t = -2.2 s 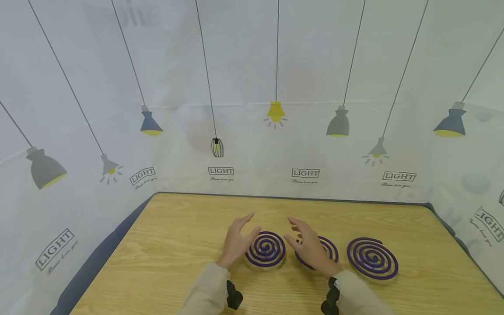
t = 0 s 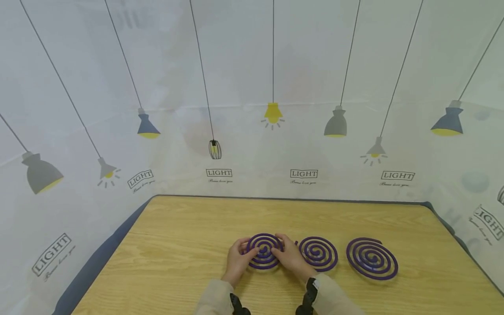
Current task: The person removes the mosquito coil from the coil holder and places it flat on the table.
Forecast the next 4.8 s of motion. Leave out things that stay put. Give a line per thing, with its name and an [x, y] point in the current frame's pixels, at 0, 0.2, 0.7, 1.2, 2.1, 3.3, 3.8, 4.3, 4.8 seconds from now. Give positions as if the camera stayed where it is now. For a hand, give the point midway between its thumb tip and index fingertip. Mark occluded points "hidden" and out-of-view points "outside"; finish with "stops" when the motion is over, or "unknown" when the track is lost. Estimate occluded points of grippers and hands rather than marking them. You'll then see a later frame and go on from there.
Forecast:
purple spiral mosquito coil: [264, 251] [264, 251] [264, 251] [264, 250] [263, 247] [264, 242] [265, 231] [265, 226] [265, 224]
left hand: [255, 240] [255, 239] [254, 239] [254, 238] [254, 236] [255, 229] [253, 220] [250, 219] [248, 220]
right hand: [273, 237] [273, 238] [273, 238] [273, 236] [274, 233] [278, 229] [279, 220] [279, 216] [279, 215]

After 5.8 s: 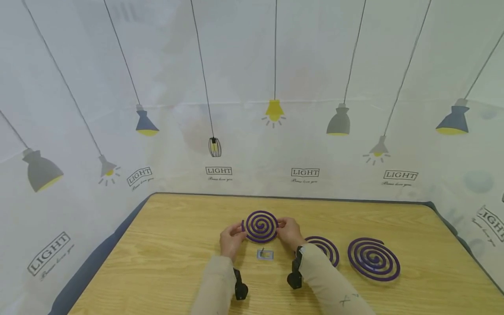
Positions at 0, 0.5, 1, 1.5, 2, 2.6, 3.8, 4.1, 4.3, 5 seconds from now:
left hand: [245, 225] [246, 227] [246, 228] [246, 230] [245, 228] [246, 223] [284, 229] [295, 238] [300, 242] [298, 241]
right hand: [275, 221] [278, 224] [276, 224] [276, 224] [277, 221] [277, 218] [306, 217] [315, 217] [319, 217] [323, 226]

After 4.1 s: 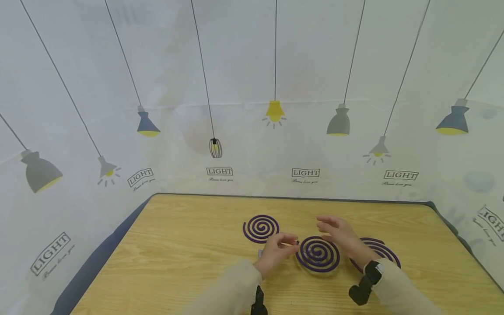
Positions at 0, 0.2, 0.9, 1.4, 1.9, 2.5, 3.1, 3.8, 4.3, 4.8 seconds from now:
purple spiral mosquito coil: [317, 254] [317, 254] [317, 254] [317, 254] [317, 255] [317, 254] [316, 254] [316, 251] [314, 246] [313, 236]
left hand: [296, 238] [301, 242] [299, 241] [299, 242] [299, 244] [300, 245] [299, 244] [300, 241] [299, 234] [297, 223]
right hand: [315, 217] [320, 217] [323, 226] [320, 233] [318, 237] [318, 237] [318, 237] [319, 234] [319, 230] [320, 220]

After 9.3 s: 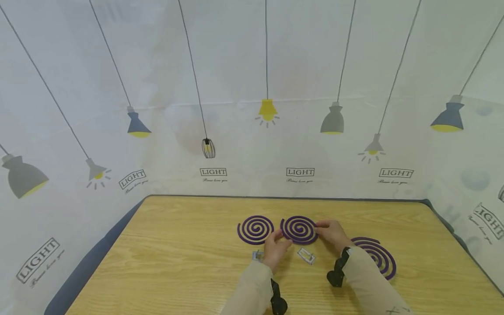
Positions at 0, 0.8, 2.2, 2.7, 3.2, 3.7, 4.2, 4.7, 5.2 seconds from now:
left hand: [285, 231] [284, 230] [297, 238] [305, 241] [328, 248] [340, 247] [343, 241] [341, 246] [342, 251]
right hand: [313, 224] [313, 224] [320, 224] [327, 225] [337, 223] [356, 221] [374, 226] [373, 239] [369, 241]

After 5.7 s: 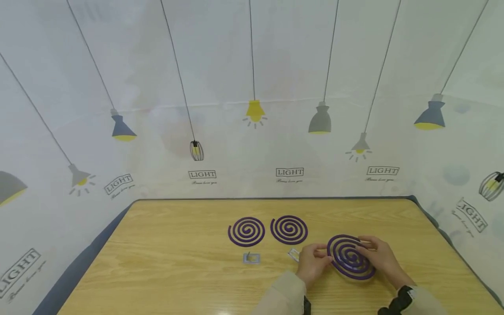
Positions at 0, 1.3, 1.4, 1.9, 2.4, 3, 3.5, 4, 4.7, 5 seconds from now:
purple spiral mosquito coil: [352, 257] [338, 256] [338, 256] [338, 256] [338, 254] [339, 252] [336, 245] [332, 237] [325, 224] [323, 219]
left hand: [327, 248] [314, 247] [314, 247] [314, 248] [314, 245] [315, 244] [311, 236] [307, 227] [304, 222] [302, 218]
right hand: [354, 239] [342, 239] [343, 239] [346, 244] [347, 243] [349, 239] [348, 233] [345, 226] [340, 216] [339, 212]

